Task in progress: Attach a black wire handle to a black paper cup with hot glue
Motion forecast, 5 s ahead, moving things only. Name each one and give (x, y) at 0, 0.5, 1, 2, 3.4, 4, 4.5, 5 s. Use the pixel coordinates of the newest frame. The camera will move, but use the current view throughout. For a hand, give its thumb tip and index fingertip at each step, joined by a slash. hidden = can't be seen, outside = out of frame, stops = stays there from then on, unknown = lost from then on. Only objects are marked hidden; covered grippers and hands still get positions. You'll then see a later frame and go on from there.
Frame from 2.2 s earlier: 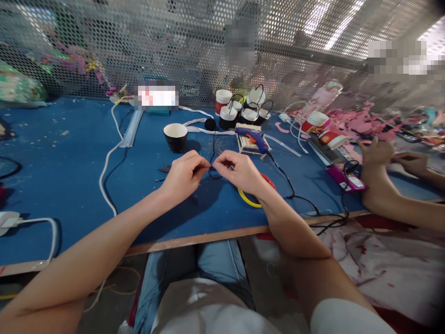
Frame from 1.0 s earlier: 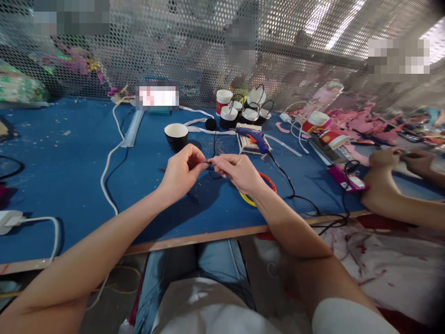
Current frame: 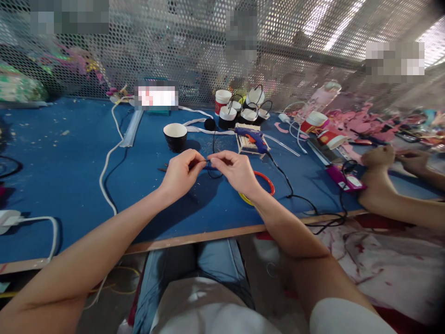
right hand: (211, 159)/(208, 159) (210, 160)/(208, 163) (211, 160)/(210, 165) (212, 162)/(215, 167) (217, 150)/(220, 172) (219, 147)/(217, 165) (216, 154)/(215, 162) (211, 160)/(216, 166)

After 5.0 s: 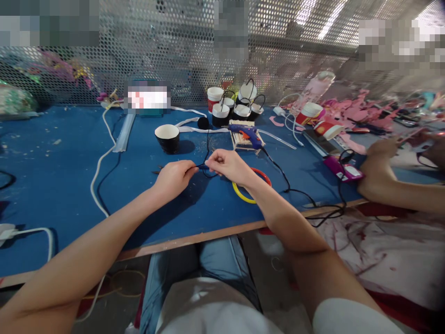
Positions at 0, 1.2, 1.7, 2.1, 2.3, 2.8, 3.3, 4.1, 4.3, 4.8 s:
short black wire: (200, 166) (193, 161) (202, 156) (198, 154) (194, 157) (203, 169) (205, 183) (203, 168) (202, 167) (204, 178)
left hand: (197, 169)/(195, 174) (199, 163)/(200, 172) (198, 165)/(199, 156) (195, 160)/(197, 154) (191, 155)/(193, 154) (191, 154)/(198, 164) (194, 167)/(198, 178) (189, 151)/(192, 152) (185, 148)/(190, 149) (192, 159)/(193, 169)

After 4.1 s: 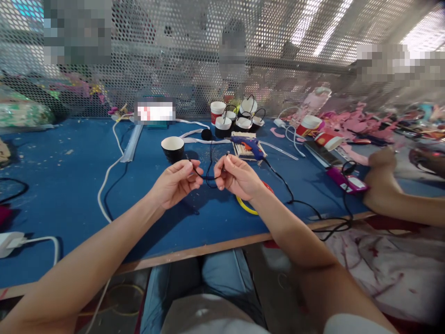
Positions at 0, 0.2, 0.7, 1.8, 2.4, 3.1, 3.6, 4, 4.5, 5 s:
short black wire: (208, 179) (207, 178) (208, 190) (207, 179) (209, 179) (205, 175) (204, 175) (198, 169) (195, 167) (181, 161)
blue hot glue gun: (250, 144) (250, 144) (250, 144) (250, 144) (250, 144) (250, 144) (250, 144) (248, 135) (248, 141) (248, 119)
left hand: (195, 164)/(197, 163) (191, 160)/(195, 161) (198, 171)/(199, 180) (200, 167)/(198, 170) (203, 172)/(203, 174) (199, 168)/(199, 167) (203, 180)/(206, 173) (202, 175)/(206, 173) (199, 170)/(203, 176) (192, 160)/(201, 161)
right hand: (226, 157)/(221, 167) (223, 158)/(219, 166) (222, 163)/(222, 175) (215, 162)/(212, 160) (216, 164)/(210, 166) (213, 164)/(208, 168) (204, 169)/(205, 176) (250, 143)/(253, 143) (249, 148)/(253, 145) (245, 135)/(246, 138)

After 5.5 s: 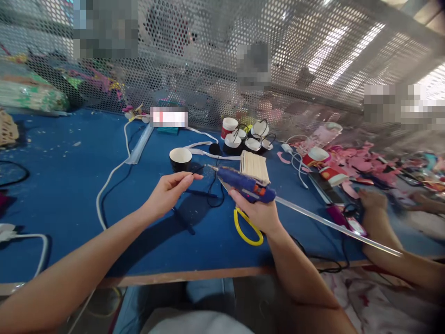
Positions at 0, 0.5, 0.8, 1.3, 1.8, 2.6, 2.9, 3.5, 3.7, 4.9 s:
right hand: (233, 192)/(234, 192) (231, 195)/(234, 198) (230, 195)/(234, 199) (230, 196)/(235, 199) (231, 196)/(236, 200) (231, 197)/(236, 201) (232, 196)/(238, 203) (232, 197)/(237, 200) (234, 194)/(238, 196) (231, 198)/(237, 201)

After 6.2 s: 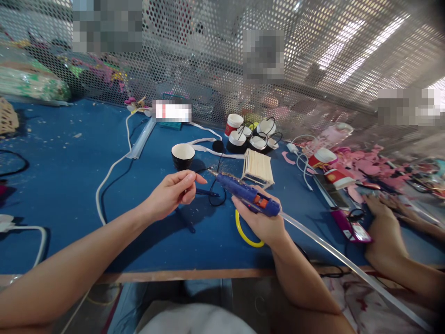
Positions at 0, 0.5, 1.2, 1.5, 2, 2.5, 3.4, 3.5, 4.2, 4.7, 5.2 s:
short black wire: (191, 176) (191, 176) (192, 177) (186, 172) (189, 186) (179, 170) (182, 174) stops
blue hot glue gun: (246, 194) (247, 193) (250, 190) (252, 186) (246, 189) (249, 191) (246, 192) (245, 192) (242, 194) (247, 193) (243, 196)
left hand: (197, 174)/(204, 184) (198, 174)/(205, 184) (198, 176)/(204, 185) (193, 171)/(201, 179) (195, 174)/(202, 182) (179, 160)/(189, 165) (181, 162)/(188, 165) stops

